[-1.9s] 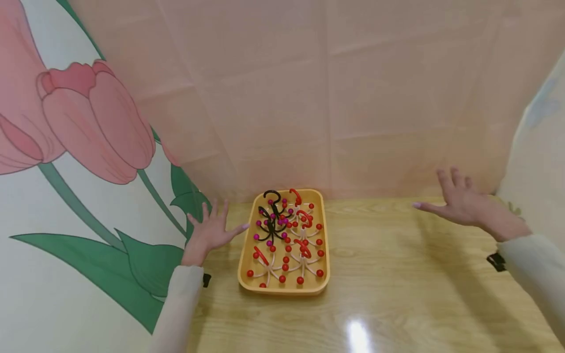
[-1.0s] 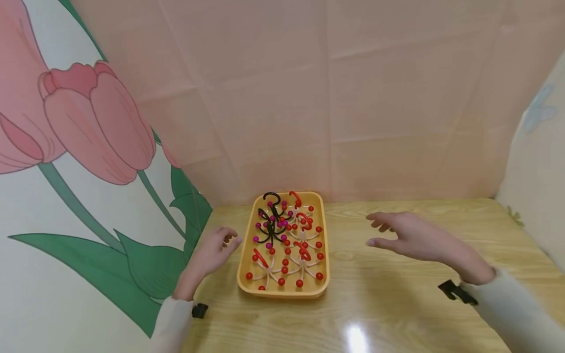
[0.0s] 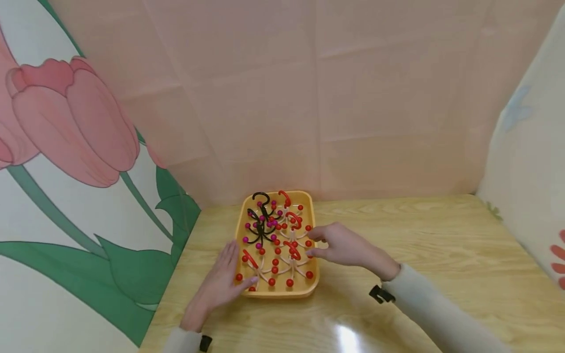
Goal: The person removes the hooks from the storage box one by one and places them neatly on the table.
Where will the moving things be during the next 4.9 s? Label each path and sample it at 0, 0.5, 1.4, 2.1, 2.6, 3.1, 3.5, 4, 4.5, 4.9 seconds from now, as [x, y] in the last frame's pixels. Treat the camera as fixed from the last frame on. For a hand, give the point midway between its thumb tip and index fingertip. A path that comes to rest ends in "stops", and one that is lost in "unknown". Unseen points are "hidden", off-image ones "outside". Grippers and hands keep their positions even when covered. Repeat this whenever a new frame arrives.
white multi-prong hook with red balls: [293, 264] [292, 263] [291, 263] [292, 260] [291, 256] [299, 245] [310, 228] [329, 217] [343, 213] [343, 212]
right hand: [317, 248] [309, 262] [302, 251] [302, 247] [303, 241] [310, 225] [325, 209] [347, 197] [360, 196] [360, 196]

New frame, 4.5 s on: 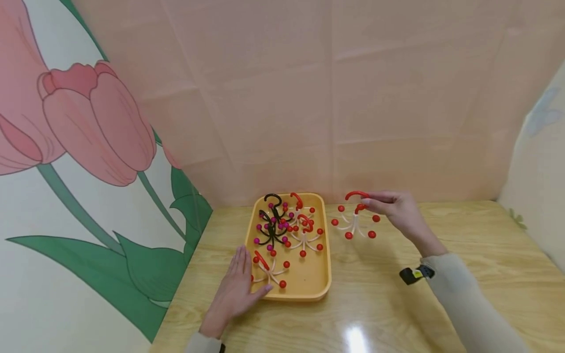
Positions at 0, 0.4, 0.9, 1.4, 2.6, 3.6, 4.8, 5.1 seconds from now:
right hand: [374, 200] [373, 200] [372, 199] [372, 197] [373, 198] [362, 187] [286, 239] [279, 250]

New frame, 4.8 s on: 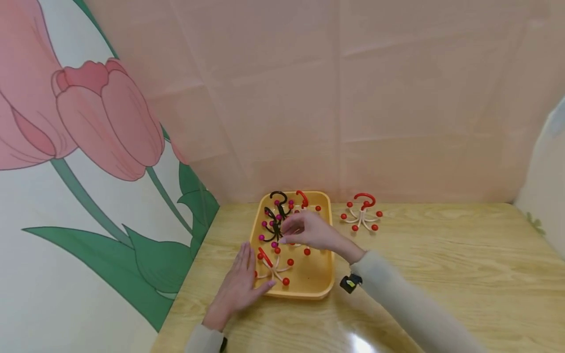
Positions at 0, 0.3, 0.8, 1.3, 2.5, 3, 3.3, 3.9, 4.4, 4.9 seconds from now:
white multi-prong hook with red balls: [271, 269] [271, 269] [271, 269] [271, 268] [269, 266] [273, 264] [277, 260] [290, 244] [308, 232] [345, 225]
right hand: [290, 237] [282, 248] [276, 259] [276, 263] [274, 250] [278, 248] [282, 243] [303, 226] [326, 215] [366, 207]

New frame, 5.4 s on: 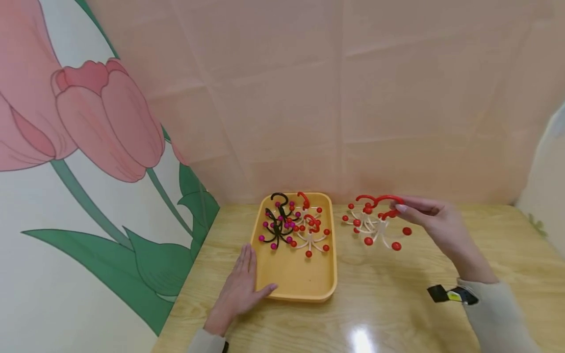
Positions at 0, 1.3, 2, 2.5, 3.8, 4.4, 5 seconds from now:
white multi-prong hook with red balls: [383, 224] [405, 214] [400, 214] [400, 214] hidden [400, 214] [400, 214]
right hand: [408, 206] [429, 197] [423, 199] [423, 199] [376, 197] [337, 208] [323, 223]

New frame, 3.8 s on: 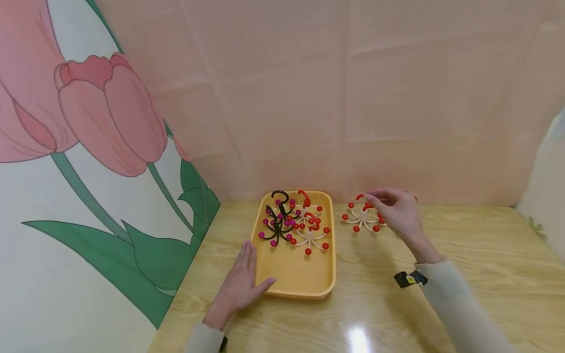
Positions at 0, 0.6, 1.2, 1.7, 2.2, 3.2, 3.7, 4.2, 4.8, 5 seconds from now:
white multi-prong hook with red balls: [310, 233] [310, 233] [309, 233] [310, 233] [310, 233] [317, 219] [343, 218] [362, 227] [371, 243] [368, 243]
right hand: [376, 196] [338, 207] [323, 221] [324, 221] [326, 221] [334, 206] [360, 204] [384, 214] [392, 228] [389, 228]

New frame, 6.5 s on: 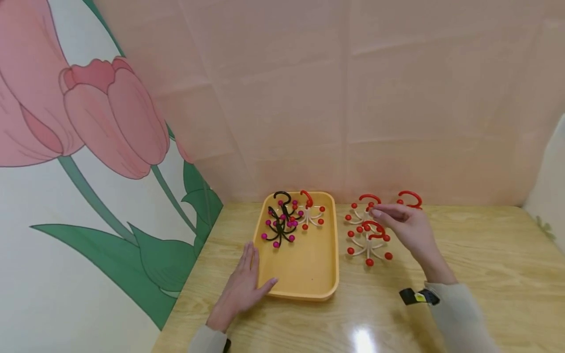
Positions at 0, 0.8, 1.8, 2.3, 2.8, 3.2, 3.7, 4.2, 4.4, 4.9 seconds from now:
black multi-prong hook with magenta balls: [278, 229] [278, 229] [278, 229] [277, 229] [277, 228] [277, 229] [278, 227] [280, 214] [287, 209] [318, 210]
right hand: [384, 212] [329, 209] [292, 215] [285, 217] [282, 218] [284, 218] [286, 215] [291, 201] [300, 193] [333, 189]

